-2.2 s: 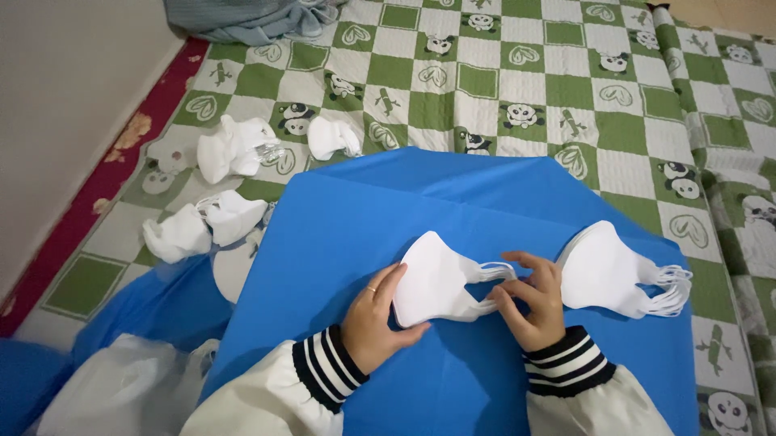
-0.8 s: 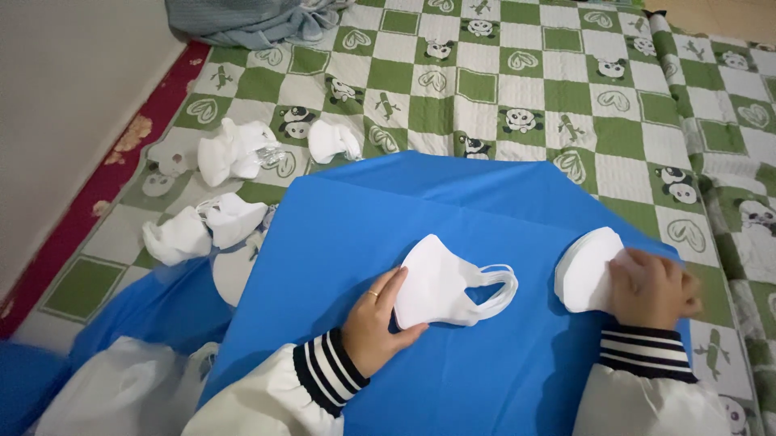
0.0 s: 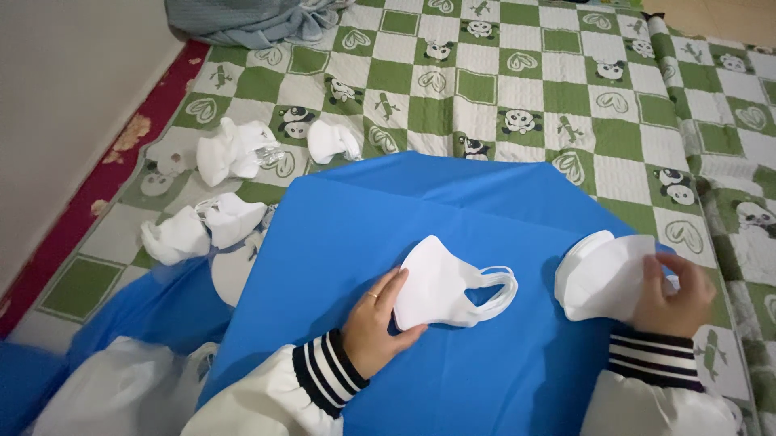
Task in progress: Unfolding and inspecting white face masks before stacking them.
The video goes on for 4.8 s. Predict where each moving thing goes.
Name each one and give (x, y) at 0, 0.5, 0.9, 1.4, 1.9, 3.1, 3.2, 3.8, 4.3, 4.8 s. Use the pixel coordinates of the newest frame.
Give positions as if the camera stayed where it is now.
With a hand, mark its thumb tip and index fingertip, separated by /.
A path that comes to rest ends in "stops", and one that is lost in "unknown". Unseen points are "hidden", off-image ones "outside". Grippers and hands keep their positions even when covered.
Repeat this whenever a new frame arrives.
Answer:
white face mask: (616, 279) (588, 293) (460, 339) (430, 304) (427, 287) (432, 282) stops
left hand: (425, 326)/(405, 271) (423, 316)/(402, 265) (427, 374)/(423, 339) (397, 314)/(402, 298) (406, 295)/(405, 273) (422, 316)/(408, 270) (426, 322)/(408, 269) (427, 323)/(404, 268) (426, 325)/(396, 263) (428, 328)/(390, 260)
right hand: (651, 262)/(656, 261) (636, 265)/(645, 265) (484, 329)/(486, 319) (499, 310)/(507, 270) (517, 281)/(511, 274) (512, 290)/(501, 277) (505, 290)/(493, 281) (509, 282)/(499, 276) (499, 287)/(492, 289) (496, 289)/(490, 293)

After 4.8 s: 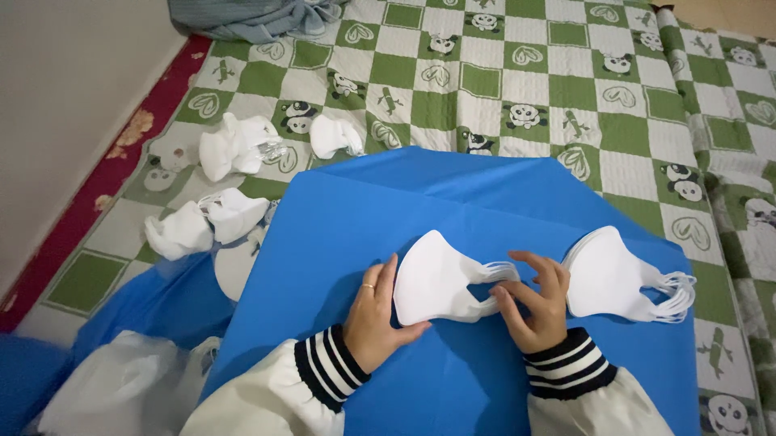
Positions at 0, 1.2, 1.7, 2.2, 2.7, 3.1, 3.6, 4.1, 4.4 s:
white face mask: (606, 275) (606, 275) (606, 275) (607, 275) (625, 275) (627, 271) (455, 334) (429, 283) (435, 278)
left hand: (431, 325)/(393, 256) (429, 326)/(399, 267) (427, 323)/(399, 266) (427, 320)/(399, 265) (430, 326)/(396, 260) (425, 311)/(398, 258) (429, 366)/(429, 324) (400, 294)/(400, 271) (398, 282)/(397, 265)
right hand: (500, 286)/(493, 290) (639, 254)/(635, 242) (624, 263)/(647, 250) (639, 263)/(646, 267) (666, 259)/(671, 257) (680, 255)/(690, 261) (482, 326)/(483, 316) (514, 291)/(525, 265) (521, 280)/(521, 269)

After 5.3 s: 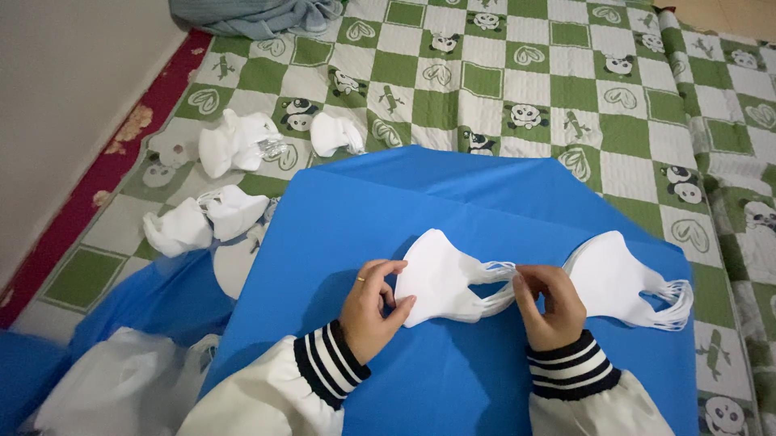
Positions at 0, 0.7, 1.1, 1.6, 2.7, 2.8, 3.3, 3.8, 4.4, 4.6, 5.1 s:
white face mask: (607, 279) (607, 279) (607, 279) (607, 279) (607, 279) (605, 276) (621, 273) (628, 272) (466, 334) (448, 326) (432, 277)
left hand: (411, 297)/(404, 266) (433, 327)/(402, 257) (431, 318)/(407, 263) (428, 321)/(400, 256) (430, 326)/(399, 258) (427, 326)/(400, 260) (431, 325)/(398, 257) (431, 320)/(397, 257) (422, 358)/(433, 306) (420, 326)/(424, 316) (399, 281)/(395, 253)
right hand: (517, 278)/(517, 269) (520, 278)/(521, 258) (479, 304)/(487, 285) (481, 301)/(493, 301) (615, 275)/(637, 267) (623, 272)/(643, 266) (658, 259)/(668, 258) (661, 257)/(673, 262) (491, 342)/(493, 326) (480, 342)/(480, 325) (521, 281)/(526, 259)

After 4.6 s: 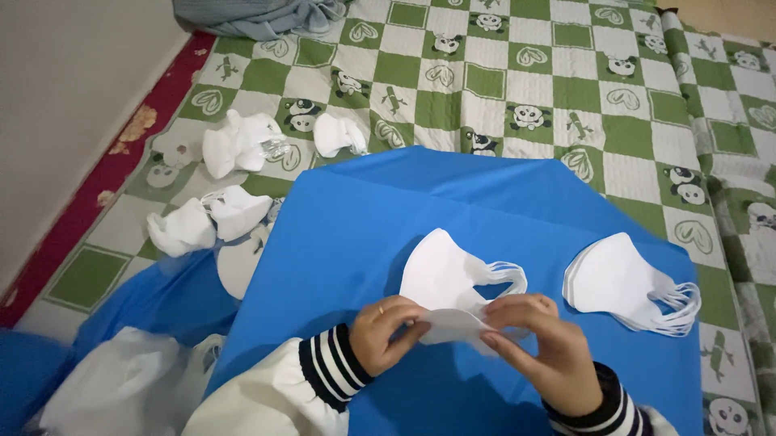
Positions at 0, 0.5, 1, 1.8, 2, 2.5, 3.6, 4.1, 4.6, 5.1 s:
white face mask: (455, 325) (437, 277) stops
left hand: (424, 326)/(428, 316) (402, 281)/(399, 253) (407, 285)/(411, 260) (436, 331)/(405, 256) (434, 328)/(404, 256) (433, 330)/(405, 258) (434, 321)/(412, 260) (432, 318)/(421, 269) stops
right hand: (484, 342)/(484, 325) (525, 281)/(530, 260) (527, 282)/(523, 273) (524, 281)/(524, 261) (525, 280)/(524, 261) (499, 304)/(501, 287) (463, 320)/(481, 294) (465, 317)/(475, 296) (467, 318)/(475, 299) (638, 261)/(669, 246)

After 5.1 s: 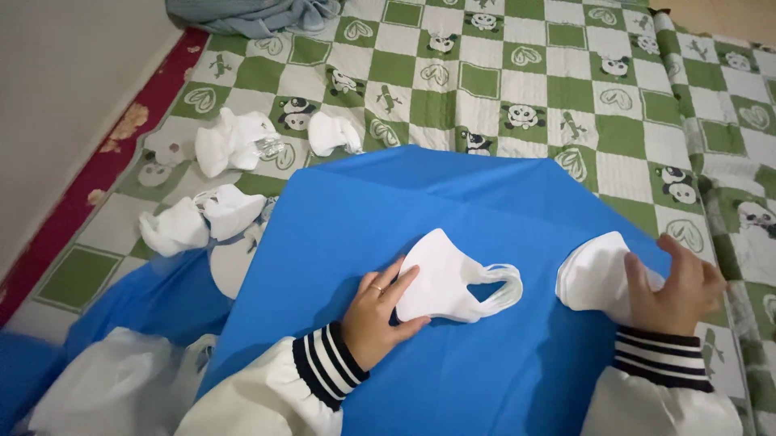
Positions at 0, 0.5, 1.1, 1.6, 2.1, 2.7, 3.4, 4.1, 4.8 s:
white face mask: (601, 275) (600, 273) (612, 276) (625, 279) (595, 290) (446, 342) (444, 283) (438, 278) (436, 278)
left hand: (428, 318)/(417, 267) (427, 318)/(416, 267) (427, 320)/(411, 263) (429, 320)/(411, 263) (427, 315)/(413, 265) (421, 340)/(406, 348) (397, 284)/(403, 265) (425, 309)/(414, 274) (430, 322)/(411, 264)
right hand: (631, 256)/(662, 241) (623, 264)/(635, 252) (655, 259)/(653, 256) (677, 256)/(676, 251) (651, 266)/(645, 271) (477, 331)/(473, 322) (521, 286)/(519, 270) (515, 284)/(512, 272) (513, 283)/(510, 271)

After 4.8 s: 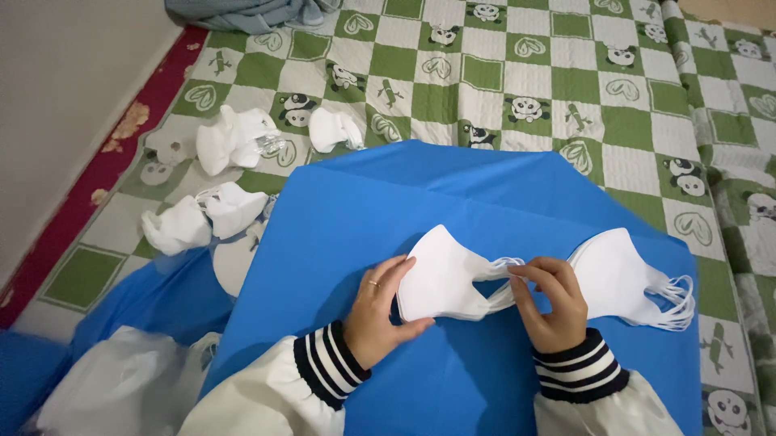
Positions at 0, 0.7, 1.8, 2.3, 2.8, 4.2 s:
white face mask: (611, 275) (611, 275) (611, 275) (611, 275) (607, 274) (531, 327)
left hand: (431, 319)/(412, 261) (428, 321)/(412, 261) (428, 318)/(412, 262) (428, 321)/(408, 261) (428, 323)/(403, 256) (413, 314)/(415, 291)
right hand: (515, 280)/(513, 268) (463, 325)/(485, 296) (466, 331)/(480, 285) (629, 264)/(644, 255) (622, 262)/(643, 260) (558, 314)/(564, 305)

